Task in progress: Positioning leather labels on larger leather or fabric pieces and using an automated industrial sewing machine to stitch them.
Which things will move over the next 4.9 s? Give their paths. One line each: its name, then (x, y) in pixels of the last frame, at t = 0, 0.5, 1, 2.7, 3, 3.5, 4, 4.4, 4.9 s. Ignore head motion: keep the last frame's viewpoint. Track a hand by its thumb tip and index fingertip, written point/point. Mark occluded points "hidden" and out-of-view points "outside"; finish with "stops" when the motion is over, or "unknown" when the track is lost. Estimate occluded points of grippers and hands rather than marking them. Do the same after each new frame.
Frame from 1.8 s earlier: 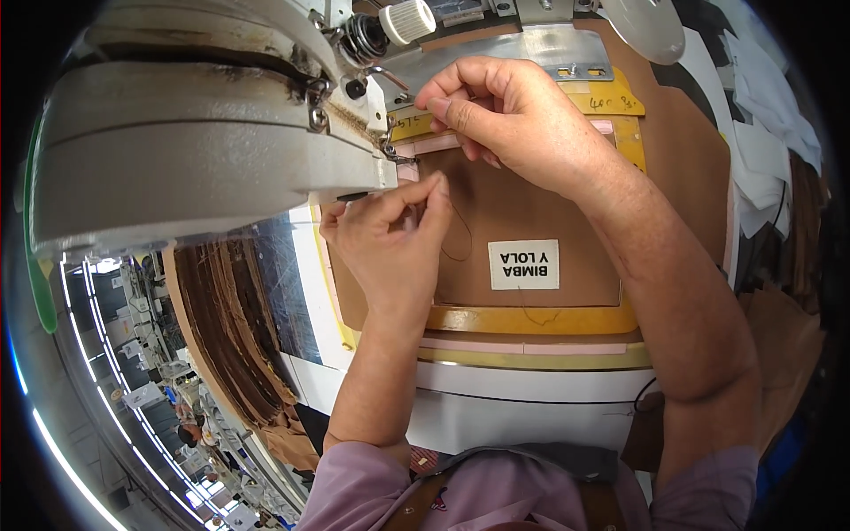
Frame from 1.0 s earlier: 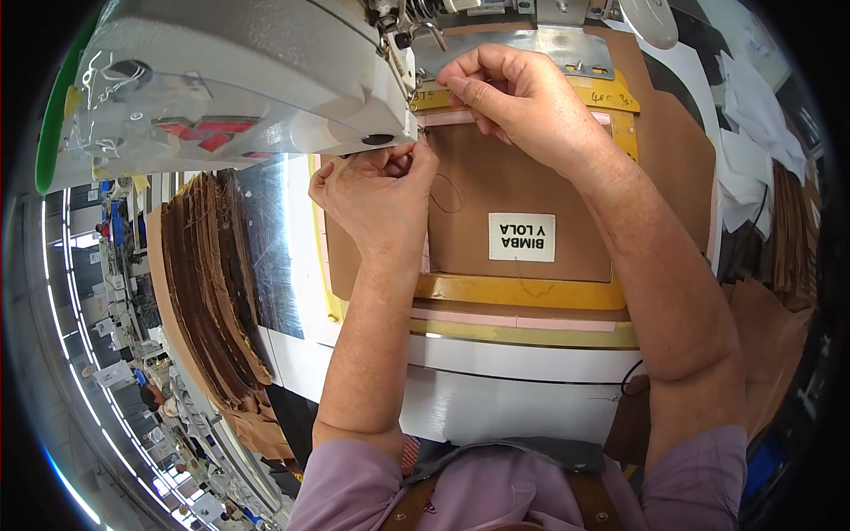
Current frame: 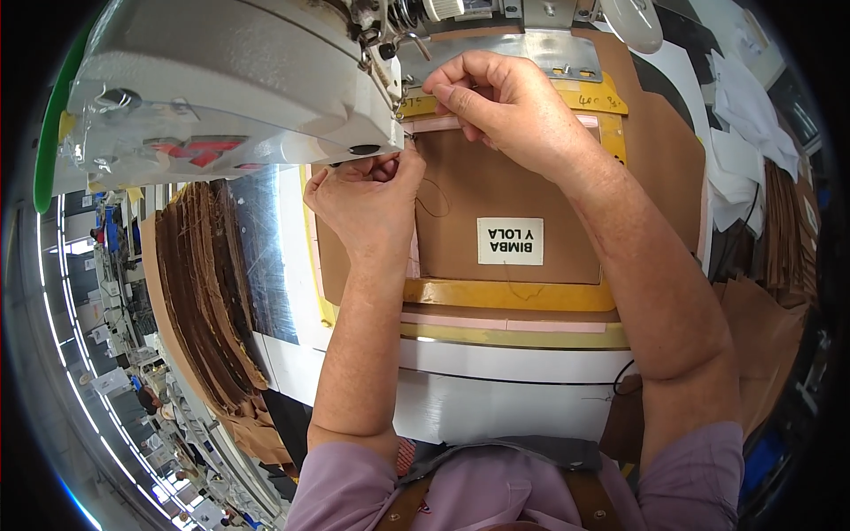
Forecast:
right hand: (434, 90)/(432, 99) (429, 92)/(430, 100) (429, 92)/(429, 102) (425, 139)/(409, 126) (421, 135)/(412, 121) (425, 131)/(417, 120) (422, 130)/(416, 117) (429, 149)/(420, 134) (427, 138)/(426, 124)

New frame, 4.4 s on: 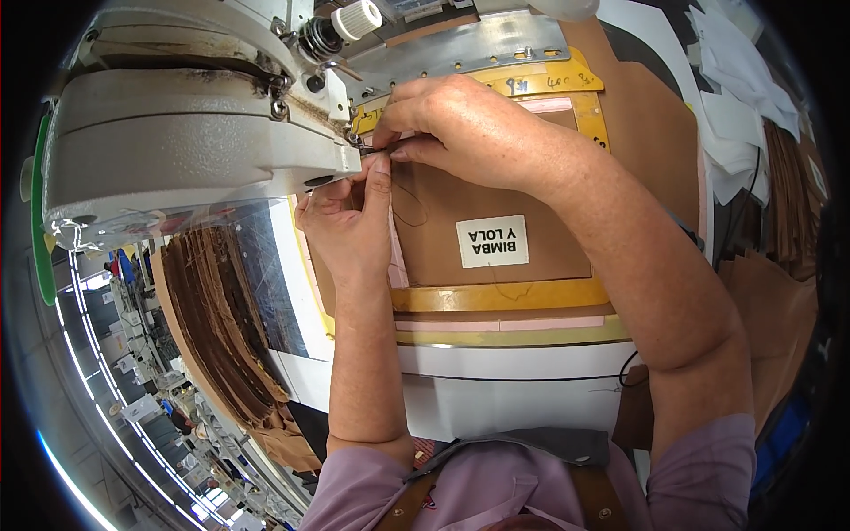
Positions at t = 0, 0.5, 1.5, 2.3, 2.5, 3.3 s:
thin brown sewing thread: (400, 183) (402, 185) (401, 183) (402, 183) (402, 182) (377, 200)
left hand: (385, 163)/(376, 162) (390, 164)/(381, 161) (381, 162)/(375, 172) (386, 162)/(379, 170) (384, 162)/(379, 170) (443, 453)/(462, 440)
right hand: (401, 157)/(391, 143) (399, 145)/(397, 131) (408, 119)/(401, 108) (401, 123)/(399, 114) (405, 127)/(398, 117) (406, 127)/(401, 119)

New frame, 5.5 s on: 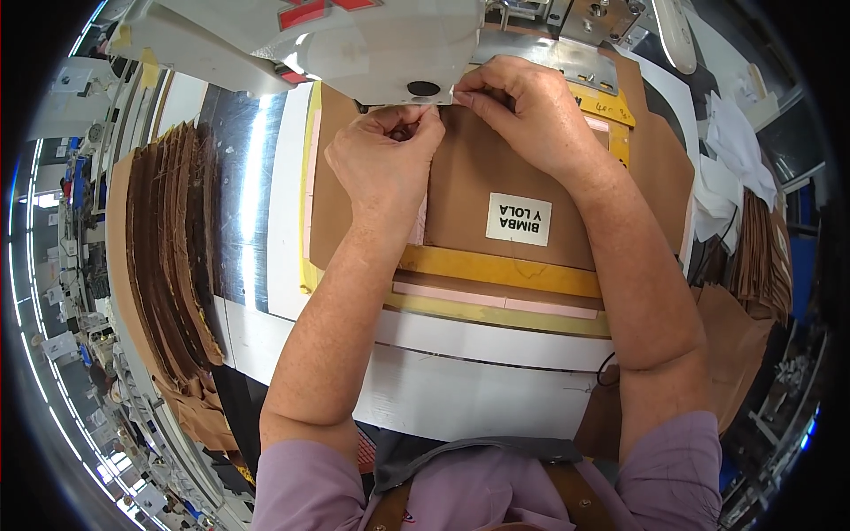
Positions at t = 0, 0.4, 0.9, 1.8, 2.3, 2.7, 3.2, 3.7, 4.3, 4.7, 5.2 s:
thin brown sewing thread: (442, 109) (443, 110) (442, 108) (439, 112) (438, 113) (435, 114) (429, 111) (428, 110) (427, 109) (443, 86) (483, 52)
left hand: (431, 113)/(419, 115) (431, 115)/(418, 116) (428, 116)/(419, 118) (427, 117)/(418, 121) (425, 118)/(421, 123) (422, 116)/(419, 123) (422, 117)/(421, 122) (422, 115)/(418, 121) (422, 125)/(414, 116) (410, 136)/(403, 122) (440, 241)/(438, 203)
right hand: (471, 98)/(463, 87) (468, 99)/(462, 87) (466, 100)/(461, 89) (464, 101)/(461, 92) (462, 103)/(461, 95) (449, 107)/(442, 97) (444, 105)/(437, 96) (443, 105)/(440, 95) (451, 99)/(448, 87) (495, 35)/(482, 49) (529, 22)/(521, 14)

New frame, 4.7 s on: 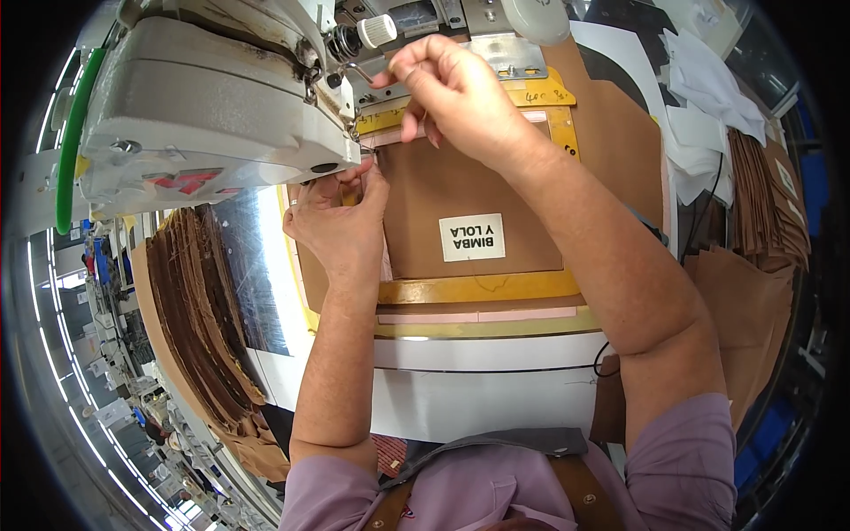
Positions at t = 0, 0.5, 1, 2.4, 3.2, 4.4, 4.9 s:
thin brown sewing thread: (375, 126) (394, 85) hidden hidden hidden hidden hidden
left hand: (366, 177)/(356, 166) (412, 269)/(399, 237) (417, 311)/(397, 267) (386, 287)/(339, 247) (399, 301)/(382, 257) (399, 295)/(359, 249) (402, 282)/(377, 253)
right hand: (396, 65)/(393, 81) (424, 38)/(419, 30) (698, 92)/(700, 79) (719, 99)/(746, 90) (740, 90)/(775, 81) unknown

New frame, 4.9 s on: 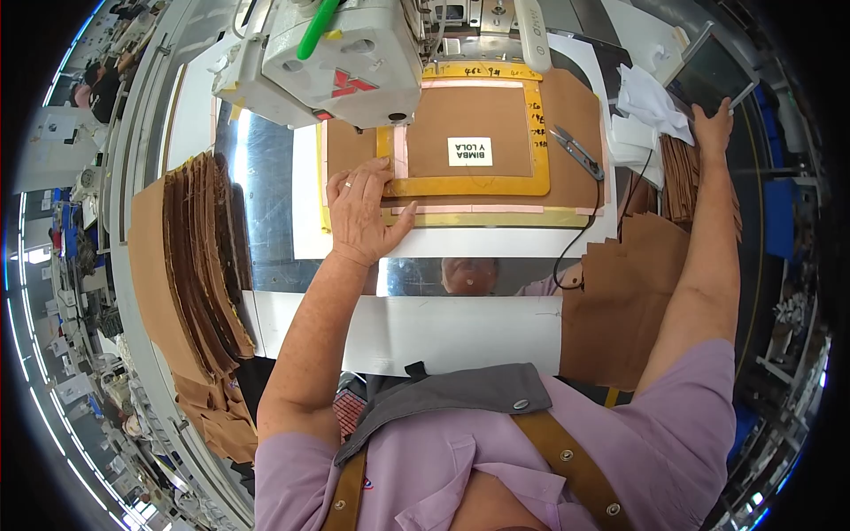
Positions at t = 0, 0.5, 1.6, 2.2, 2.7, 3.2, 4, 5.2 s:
yellow template holding labeled brown fabric: (465, 131) (467, 124) (468, 109) (454, 109) stops
left hand: (405, 205)/(390, 177) (407, 190)/(395, 164) (423, 204)/(424, 177) (380, 125)/(382, 110) (382, 114)/(388, 105) (386, 173)/(379, 153) (459, 190)/(421, 149) (455, 188)/(421, 148)
right hand: (693, 101)/(725, 96) (694, 114)/(726, 112) (487, 97)/(485, 85) (421, 106)/(423, 86) (428, 110)/(429, 90) (423, 116)/(421, 80) (407, 119)/(414, 86) (414, 111)/(418, 84)

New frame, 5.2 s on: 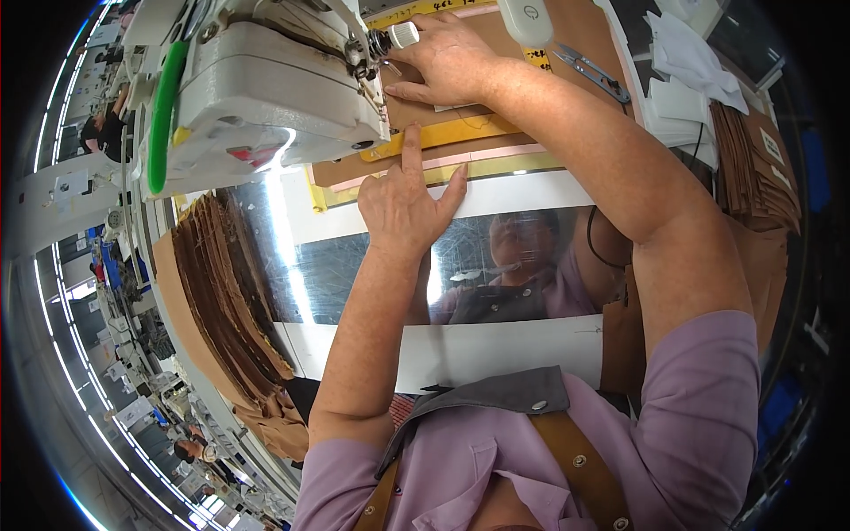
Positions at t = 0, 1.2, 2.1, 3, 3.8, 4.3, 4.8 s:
yellow template holding labeled brown fabric: (445, 77) (446, 76) (447, 73) (461, 101) (474, 151) (478, 169) (479, 170)
left hand: (459, 172)/(407, 130) (455, 168)/(411, 127) (456, 165)/(411, 124) (439, 207)/(400, 164) (447, 268)/(417, 213) (450, 287)/(424, 233) (410, 197)/(397, 183)
right hand: (389, 87)/(389, 53) (405, 101)/(394, 54) (406, 99)/(401, 53) (412, 102)/(399, 79) (434, 149)/(416, 125) (436, 174)/(420, 143) (441, 177)/(420, 139)

